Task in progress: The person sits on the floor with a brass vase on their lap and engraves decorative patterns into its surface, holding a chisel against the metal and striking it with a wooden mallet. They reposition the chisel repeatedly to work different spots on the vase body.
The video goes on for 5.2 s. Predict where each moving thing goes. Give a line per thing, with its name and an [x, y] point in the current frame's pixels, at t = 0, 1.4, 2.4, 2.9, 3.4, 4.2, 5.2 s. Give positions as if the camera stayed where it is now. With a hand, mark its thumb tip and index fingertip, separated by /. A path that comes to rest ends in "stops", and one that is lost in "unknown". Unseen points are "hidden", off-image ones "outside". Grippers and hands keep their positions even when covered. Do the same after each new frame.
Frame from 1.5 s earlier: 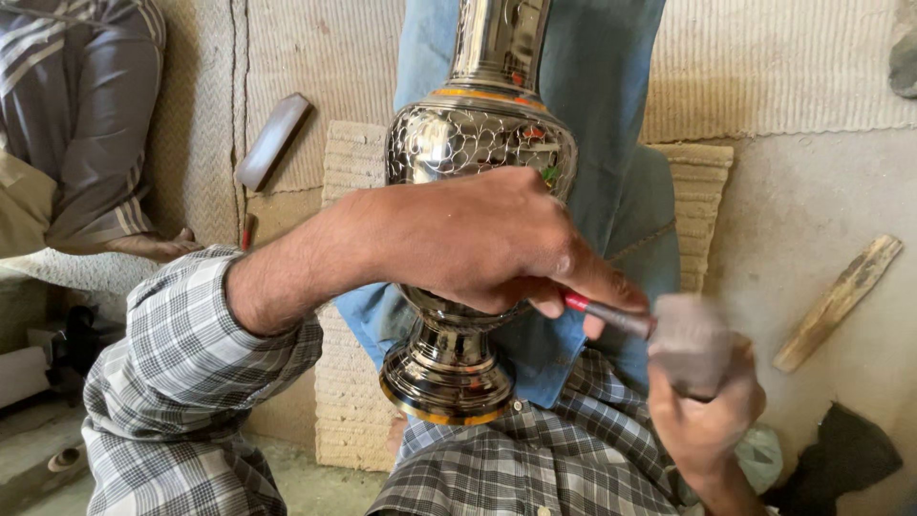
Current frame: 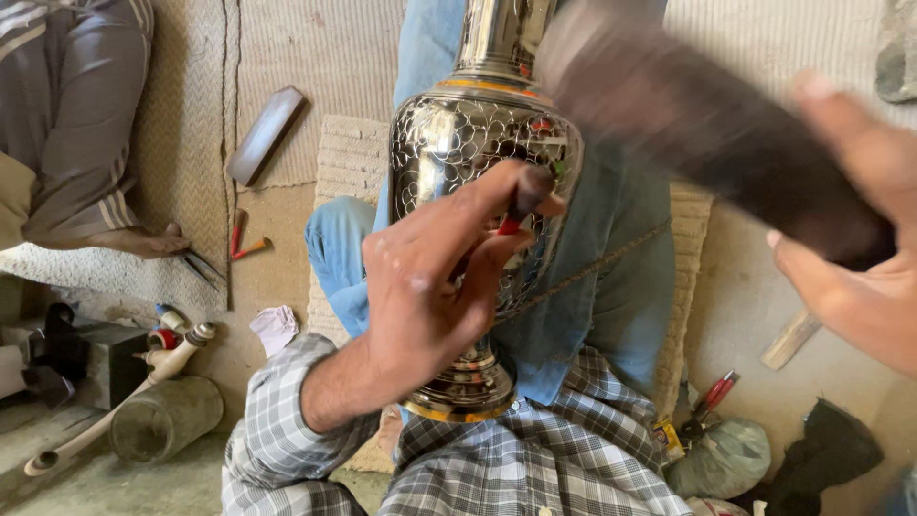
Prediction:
red-banded metal chisel: [521, 205] [583, 230] [597, 308] [605, 294] [567, 217] [551, 206] [492, 246]
dark wooden mallet: [716, 136] [820, 208] [722, 336] [724, 362] [738, 281] [738, 193] [681, 211]
left hand: [510, 228]/[529, 174] [534, 246]/[609, 188] [550, 324]/[642, 303] [562, 293]/[655, 306] [550, 237]/[606, 160] [527, 229]/[577, 156] [506, 237]/[477, 199]
right hand: [787, 226]/[788, 118] [742, 304]/[799, 244] [663, 346]/[719, 322] [653, 344]/[687, 344] [648, 324]/[698, 307] [768, 293]/[830, 195] [807, 234]/[757, 184]

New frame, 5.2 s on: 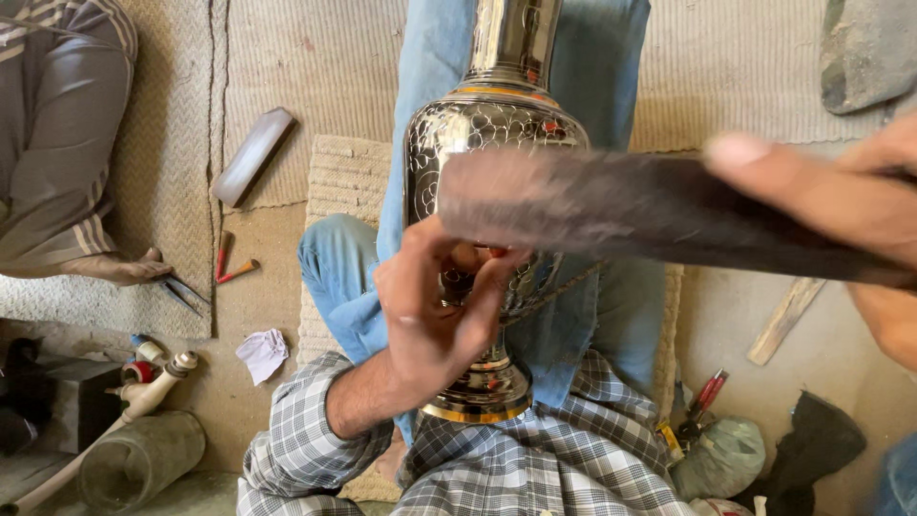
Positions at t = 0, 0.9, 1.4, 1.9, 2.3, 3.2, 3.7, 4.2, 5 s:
red-banded metal chisel: [496, 252] [596, 259] [606, 290] [597, 341] [589, 358] [597, 314] [590, 333] [593, 321] [468, 238]
dark wooden mallet: [673, 211] [846, 261] [703, 317] [728, 405] [677, 406] [739, 377] [738, 432] [757, 408] [818, 165]
left hand: [508, 244]/[480, 206] [550, 272]/[624, 222] [577, 297]/[660, 271] [566, 346]/[642, 355] [562, 356]/[630, 382] [555, 321]/[643, 320] [555, 330]/[628, 351] [554, 324]/[623, 324] [487, 247]/[458, 209]
right hand: [790, 226]/[743, 181] [747, 327]/[785, 296] [682, 360]/[745, 318] [651, 365]/[695, 358] [657, 362]/[675, 374] [634, 350]/[654, 355] [657, 347]/[689, 355] [651, 346]/[673, 335] [740, 274]/[727, 206]

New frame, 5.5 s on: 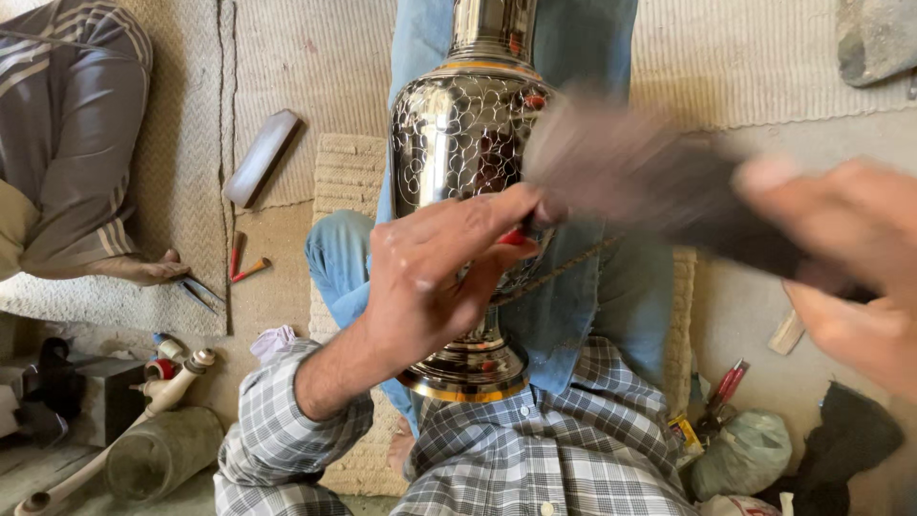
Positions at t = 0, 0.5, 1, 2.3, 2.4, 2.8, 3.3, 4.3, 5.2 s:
red-banded metal chisel: [526, 226] [583, 254] [580, 311] [591, 302] [592, 299] hidden hidden [410, 258] [477, 248]
dark wooden mallet: [688, 193] [776, 263] [667, 344] [691, 333] [767, 356] [758, 352] [743, 334] [577, 245] [623, 213]
left hand: [515, 237]/[540, 193] [549, 273]/[610, 230] [545, 325]/[626, 314] [555, 314]/[628, 299] [558, 308]/[633, 292] [510, 468]/[536, 461] outside [449, 259]/[396, 229] [488, 253]/[486, 239]
right hand: [791, 292]/[765, 193] [719, 309]/[763, 255] [652, 348]/[687, 340] [636, 342]/[684, 333] [648, 339]/[718, 330] [647, 330]/[684, 329] [657, 306]/[683, 314] [669, 303]/[657, 220] [742, 264]/[714, 189]

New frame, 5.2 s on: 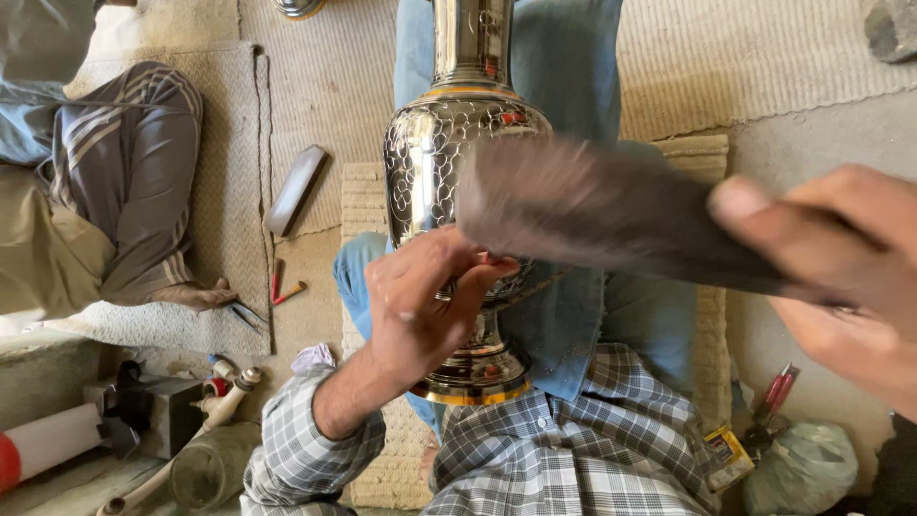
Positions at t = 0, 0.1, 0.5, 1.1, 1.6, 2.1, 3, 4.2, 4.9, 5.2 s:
red-banded metal chisel: [484, 259] [497, 254] [550, 259] [578, 302] [586, 291] [587, 274] [481, 253] [580, 285] [593, 281] [586, 299]
dark wooden mallet: [630, 215] [648, 233] [685, 268] [707, 343] [773, 335] [742, 284] [817, 168] [735, 309] [685, 311] [762, 345]
left hand: [496, 264]/[491, 250] [501, 263]/[508, 231] [521, 274]/[565, 229] [545, 311]/[603, 296] [553, 309]/[620, 285] [539, 285]/[606, 261] [493, 261]/[483, 240] [553, 305]/[616, 279] [569, 293]/[629, 276] [550, 306]/[622, 299]
right hand: [764, 259]/[718, 185] [757, 275]/[725, 199] [713, 319]/[760, 249] [655, 353]/[679, 339] [657, 347]/[752, 324] [663, 333]/[718, 294] [719, 282]/[702, 195] [645, 352]/[700, 323] [630, 352]/[675, 314] [648, 364]/[760, 336]

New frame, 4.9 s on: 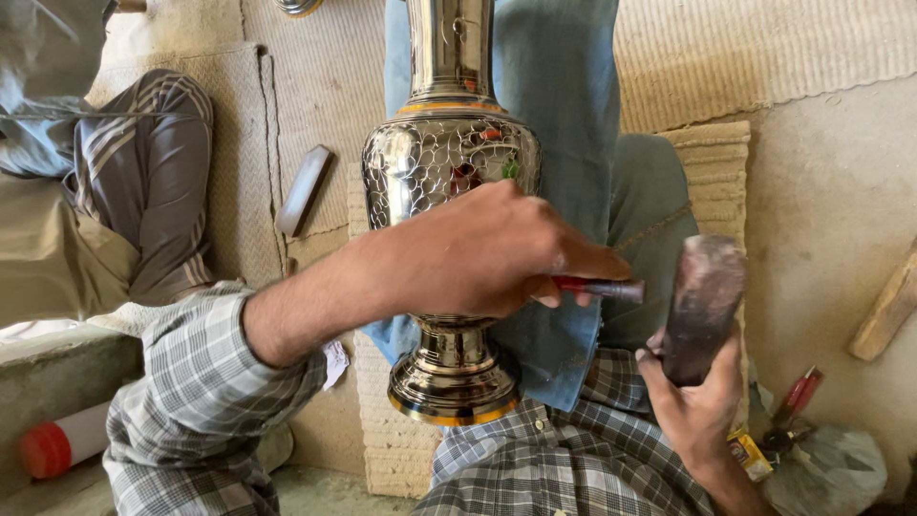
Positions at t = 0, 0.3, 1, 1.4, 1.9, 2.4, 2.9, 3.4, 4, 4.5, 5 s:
red-banded metal chisel: [595, 287] [588, 304] [584, 254] [550, 249] [493, 272] [441, 283] [485, 269] [535, 254] [574, 246] [593, 300] [599, 273]
dark wooden mallet: [702, 308] [783, 348] [772, 254] [794, 181] [710, 180] [639, 240] [625, 257] [678, 242] [748, 297] [791, 390] [802, 338]
left hand: [570, 299]/[632, 281] [551, 311]/[625, 305] [544, 277]/[591, 230] [510, 268]/[543, 234] [484, 275]/[491, 265] [478, 276]/[430, 265] [494, 275]/[474, 265] [521, 269]/[545, 224] [553, 279]/[614, 227] [557, 313]/[632, 298] [569, 296]/[642, 259]
right hand: [644, 350]/[691, 312] [660, 364]/[781, 337] [692, 333]/[751, 276] [712, 288]/[767, 207] [765, 269]/[745, 186] [799, 266]/[709, 194] [786, 282]/[702, 214] [736, 308]/[736, 214] [652, 341]/[668, 339] [659, 347]/[700, 333] [718, 330]/[860, 311]

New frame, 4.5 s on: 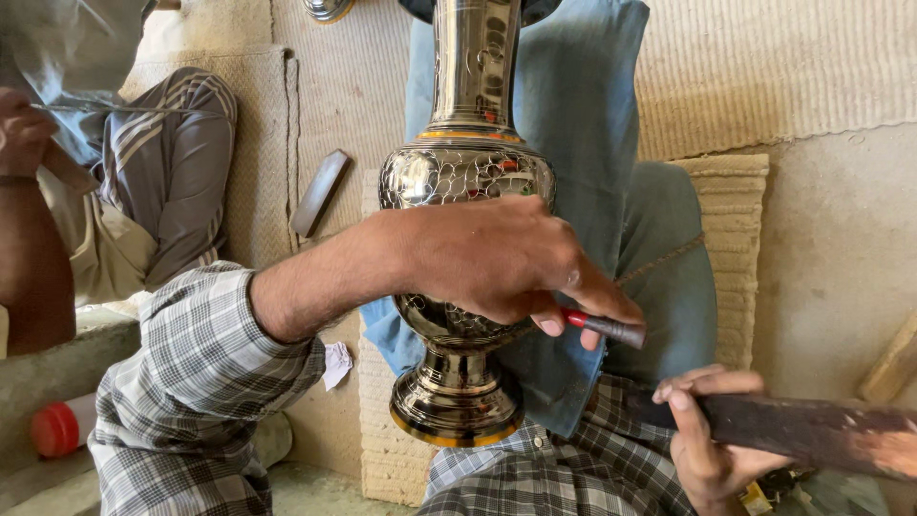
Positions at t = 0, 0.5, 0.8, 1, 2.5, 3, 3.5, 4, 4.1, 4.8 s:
red-banded metal chisel: [599, 325] [606, 301] [606, 325] [604, 306] hidden [475, 289] [457, 272] [439, 254] [416, 243] [577, 271]
dark wooden mallet: [795, 430] [809, 376] [800, 392] [787, 333] [589, 306] [552, 401] [616, 268] [634, 238] [663, 245] [816, 406]
left hand: [561, 335]/[638, 327] [575, 320]/[650, 290] [570, 334]/[642, 320] [575, 321]/[639, 296] [473, 315]/[418, 308] [465, 323]/[404, 318] [460, 305]/[412, 300] [465, 269]/[444, 242] [459, 261]/[431, 229] [542, 293]/[605, 242]
right hand: [662, 374]/[705, 364] [724, 361]/[871, 353] [686, 374]/[748, 367] [681, 363]/[745, 331] [819, 317]/[688, 277] [792, 369]/[685, 302] [813, 290]/[695, 238] [812, 299]/[704, 208] [775, 280]/[765, 197] [735, 380]/[817, 347]

